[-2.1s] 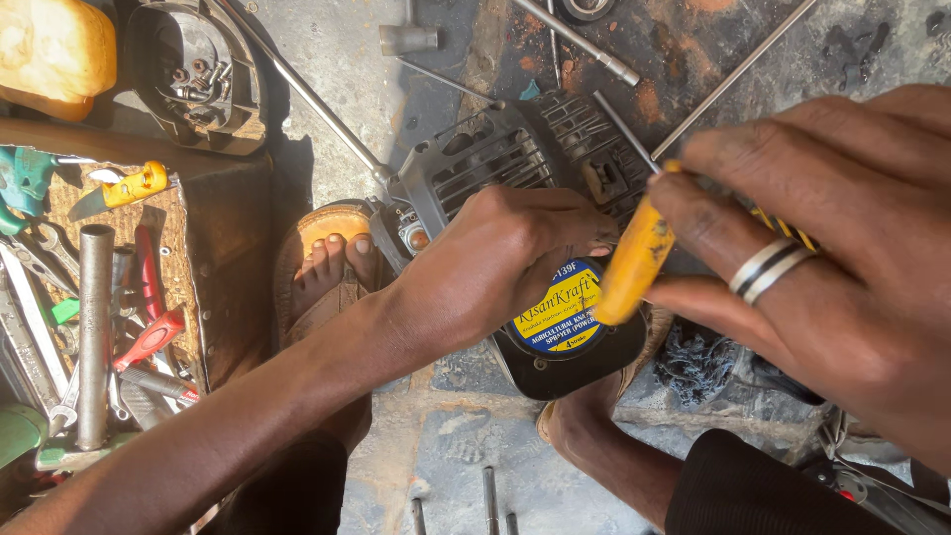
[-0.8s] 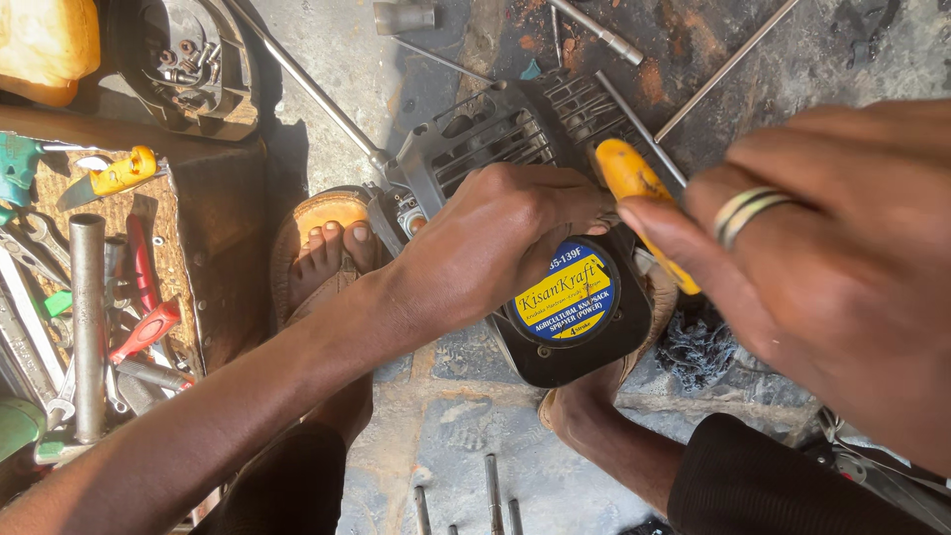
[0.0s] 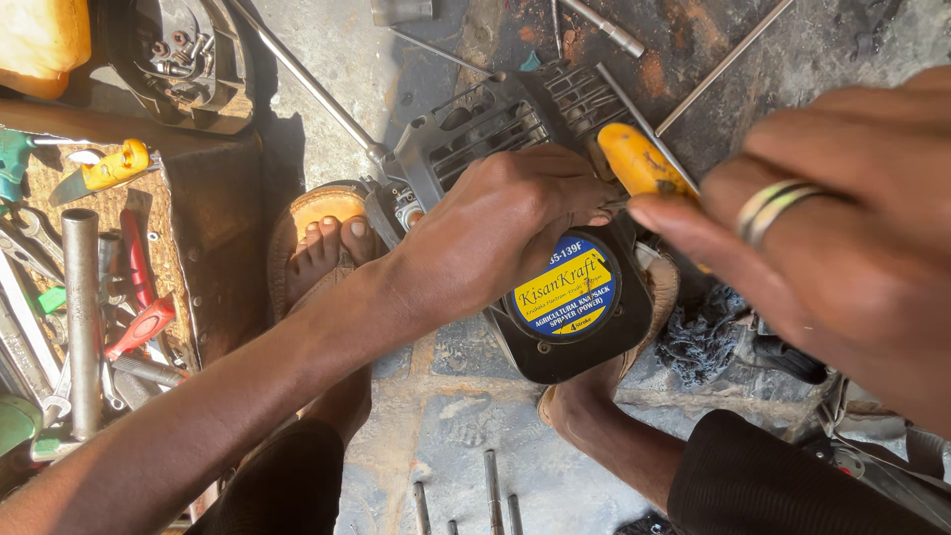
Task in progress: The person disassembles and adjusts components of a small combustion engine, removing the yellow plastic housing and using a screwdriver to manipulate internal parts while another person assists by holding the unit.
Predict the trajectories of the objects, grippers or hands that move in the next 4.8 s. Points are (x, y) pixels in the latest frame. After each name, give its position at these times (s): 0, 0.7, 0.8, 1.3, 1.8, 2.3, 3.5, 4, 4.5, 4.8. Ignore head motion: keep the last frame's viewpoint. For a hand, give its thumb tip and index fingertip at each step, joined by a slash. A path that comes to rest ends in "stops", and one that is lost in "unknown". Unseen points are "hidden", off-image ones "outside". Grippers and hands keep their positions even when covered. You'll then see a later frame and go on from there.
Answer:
yellow T-handle screwdriver: (654, 178) (645, 181) (666, 210) (667, 203) (663, 175) (644, 214) (649, 169) (662, 186) (674, 204) (672, 197)
left hand: (567, 223)/(621, 190) (554, 216)/(612, 192) (564, 214)/(619, 186) (590, 227)/(621, 199) (586, 217)/(618, 186) (567, 214)/(605, 192) (599, 214)/(614, 185) (605, 217)/(621, 188) (611, 219)/(620, 190) (618, 224)/(618, 195)
right hand: (703, 252)/(731, 219) (654, 283)/(660, 236) (653, 279)/(659, 232) (658, 247)/(662, 199) (655, 248)/(663, 197) (657, 259)/(673, 208) (651, 244)/(646, 167) (682, 239)/(646, 170) (680, 242)/(653, 147) (656, 182)/(628, 98)

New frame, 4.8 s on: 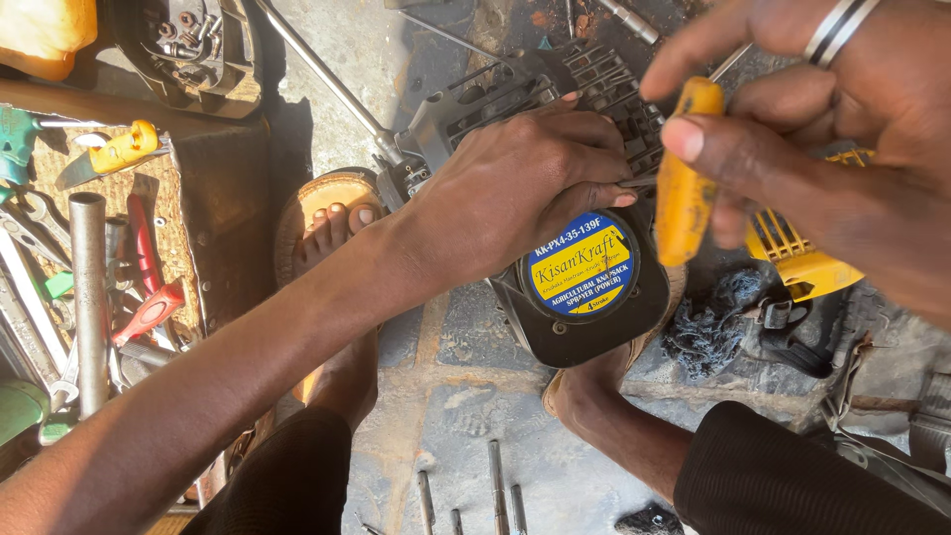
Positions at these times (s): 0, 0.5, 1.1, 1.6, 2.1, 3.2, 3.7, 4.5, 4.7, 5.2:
yellow T-handle screwdriver: (687, 178) (718, 167) (669, 198) (682, 169) (663, 199) (669, 199) (661, 218) (715, 189) (727, 175) (834, 244)
left hand: (630, 207)/(629, 180) (567, 317)/(626, 146) (564, 316)/(622, 152) (562, 319)/(621, 151) (564, 326)/(628, 153) (519, 349)/(632, 153) (515, 337)/(626, 169) (496, 340)/(632, 176) (502, 333)/(630, 172) (529, 347)/(612, 200)
right hand: (671, 162)/(642, 78) (664, 148)/(654, 77) (667, 209)/(666, 116) (660, 221)/(639, 96) (673, 213)/(659, 145) (720, 289)/(636, 133) (663, 290)/(663, 158) (705, 223)/(740, 85) (719, 195)/(755, 79) (757, 277)/(735, 236)

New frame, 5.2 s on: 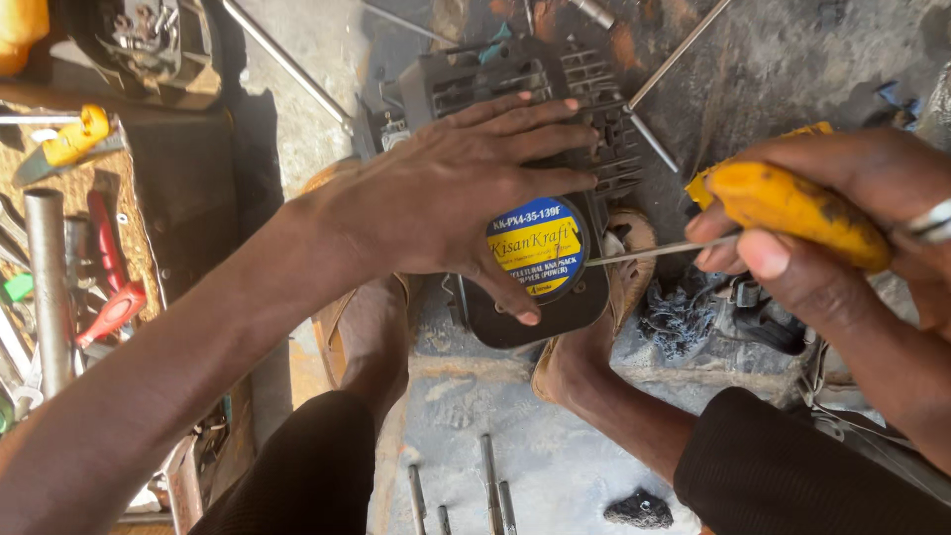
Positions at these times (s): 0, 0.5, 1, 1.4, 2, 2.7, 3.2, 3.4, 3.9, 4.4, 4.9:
yellow T-handle screwdriver: (792, 213) (768, 246) (741, 214) (714, 265) (697, 281) (689, 326) (696, 293) (716, 303) (715, 307) (702, 287) (720, 297)
small black engine with blue and yellow label: (513, 187) (511, 189) (503, 193) (502, 183) (508, 185) (507, 181) (501, 181) (502, 177) (500, 180) (494, 182) (492, 188)
left hand: (509, 332)/(584, 184) (525, 305)/(586, 188) (523, 307)/(584, 192) (592, 312)/(628, 259) (618, 300)/(632, 283) (611, 311)/(626, 286) (605, 286)/(626, 278) (616, 301)/(624, 287) (613, 306)/(619, 299) (605, 305)/(608, 299) (604, 302)/(607, 299)
right hand: (721, 248)/(701, 211) (736, 271)/(725, 216) (712, 236)/(697, 187) (690, 287)/(679, 225) (682, 318)/(671, 240) (706, 345)/(703, 276) (729, 352)/(740, 295) (734, 348)/(706, 306) (699, 355)/(672, 294) (705, 335)/(683, 258) (706, 321)/(694, 229)

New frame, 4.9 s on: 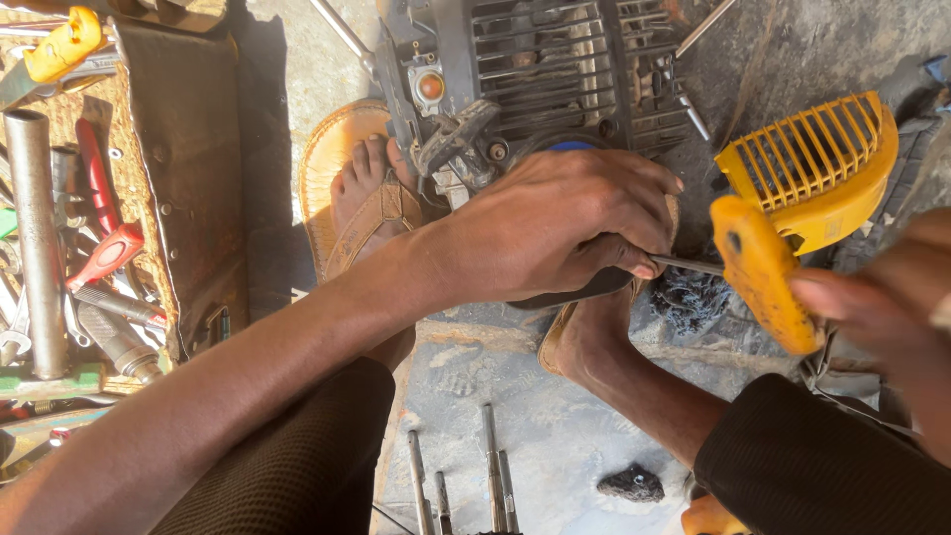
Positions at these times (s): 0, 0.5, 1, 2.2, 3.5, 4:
yellow T-handle screwdriver: (764, 273) (768, 277) (752, 286) (714, 241) (846, 328) (705, 188)
small black engine with blue and yellow label: (535, 134) (535, 132) (547, 132) (619, 202) (745, 324) (585, 128)
left hand: (647, 271)/(651, 268) (658, 266)/(647, 265) (639, 274)/(642, 261) (642, 270)/(678, 247) (514, 332)/(542, 159) (664, 234)/(660, 151)
right hand: (746, 299)/(741, 199) (759, 343)/(735, 291) (744, 302)/(759, 232) (864, 286)/(798, 232) (809, 398)/(824, 234) (700, 167)/(776, 194)

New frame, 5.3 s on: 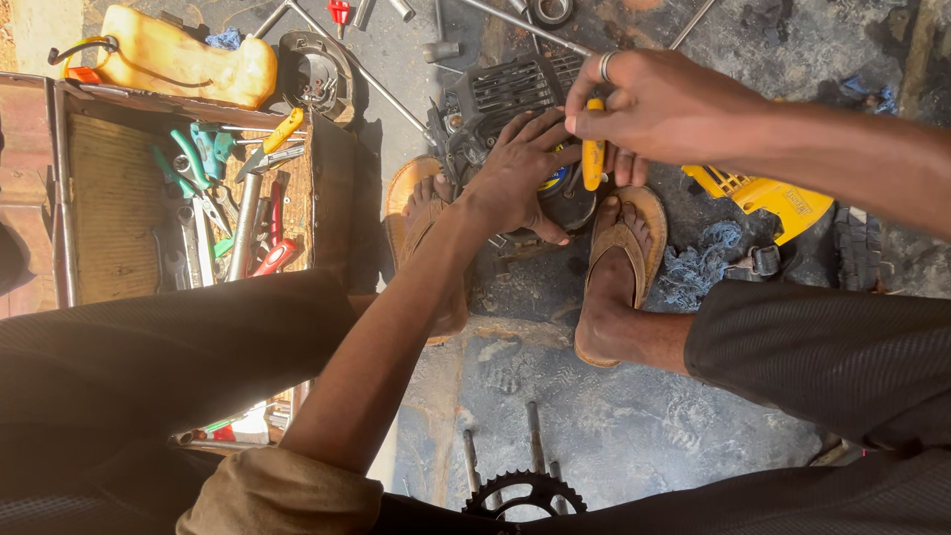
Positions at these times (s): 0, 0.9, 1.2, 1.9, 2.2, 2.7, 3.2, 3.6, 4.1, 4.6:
yellow T-handle screwdriver: (593, 146) (572, 148) (575, 162) (561, 168) (563, 167) (565, 166) (563, 170) (618, 181) (606, 181) (605, 178)
small black engine with blue and yellow label: (520, 149) (522, 148) (531, 146) (536, 148) (525, 141) (533, 139) (529, 145) (530, 164) stops
left hand: (551, 252)/(592, 152) (556, 254)/(595, 153) (555, 256)/(590, 155) (564, 262)/(576, 161) (579, 249)/(571, 177) (584, 240)/(575, 161) (583, 245)/(576, 152) (522, 241)/(568, 151) (519, 213)/(558, 156) (520, 215)/(556, 151)
right hand: (582, 129)/(589, 124) (567, 141)/(572, 98) (610, 137)/(624, 148) (583, 175)/(616, 192) (535, 196)/(530, 214) (554, 169)/(544, 176) (559, 164)/(553, 166) (567, 149)/(563, 151) (560, 156)/(558, 157) (555, 146)/(556, 152)

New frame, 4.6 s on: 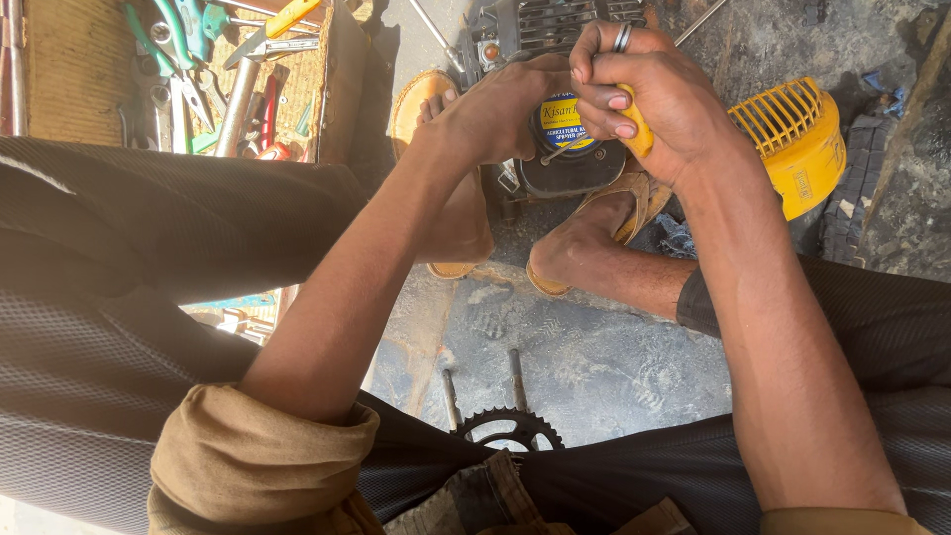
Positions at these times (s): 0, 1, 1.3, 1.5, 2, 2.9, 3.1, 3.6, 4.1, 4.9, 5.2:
yellow T-handle screwdriver: (633, 123) (571, 121) (573, 132) (569, 144) (563, 132) (565, 142) (565, 143) (570, 105) (583, 102) (583, 120) (588, 130)
left hand: (527, 157)/(580, 91) (556, 150)/(562, 138) (571, 151)/(561, 130) (565, 140)/(557, 129) (557, 140)/(569, 125) (566, 145)/(568, 136) (571, 149)/(570, 135) (571, 150)/(569, 134) (576, 153)/(574, 137) (567, 148)/(570, 125) (565, 148)/(570, 132)
right hand: (587, 76)/(586, 83) (673, 5)/(683, 43) (564, 110)/(573, 95) (570, 110)/(568, 104) (609, 126)/(560, 105) (570, 136)/(596, 73) (582, 141)/(599, 86) (603, 135)/(624, 132) (590, 101)/(636, 124) (582, 137)/(617, 131) (625, 141)/(567, 80)

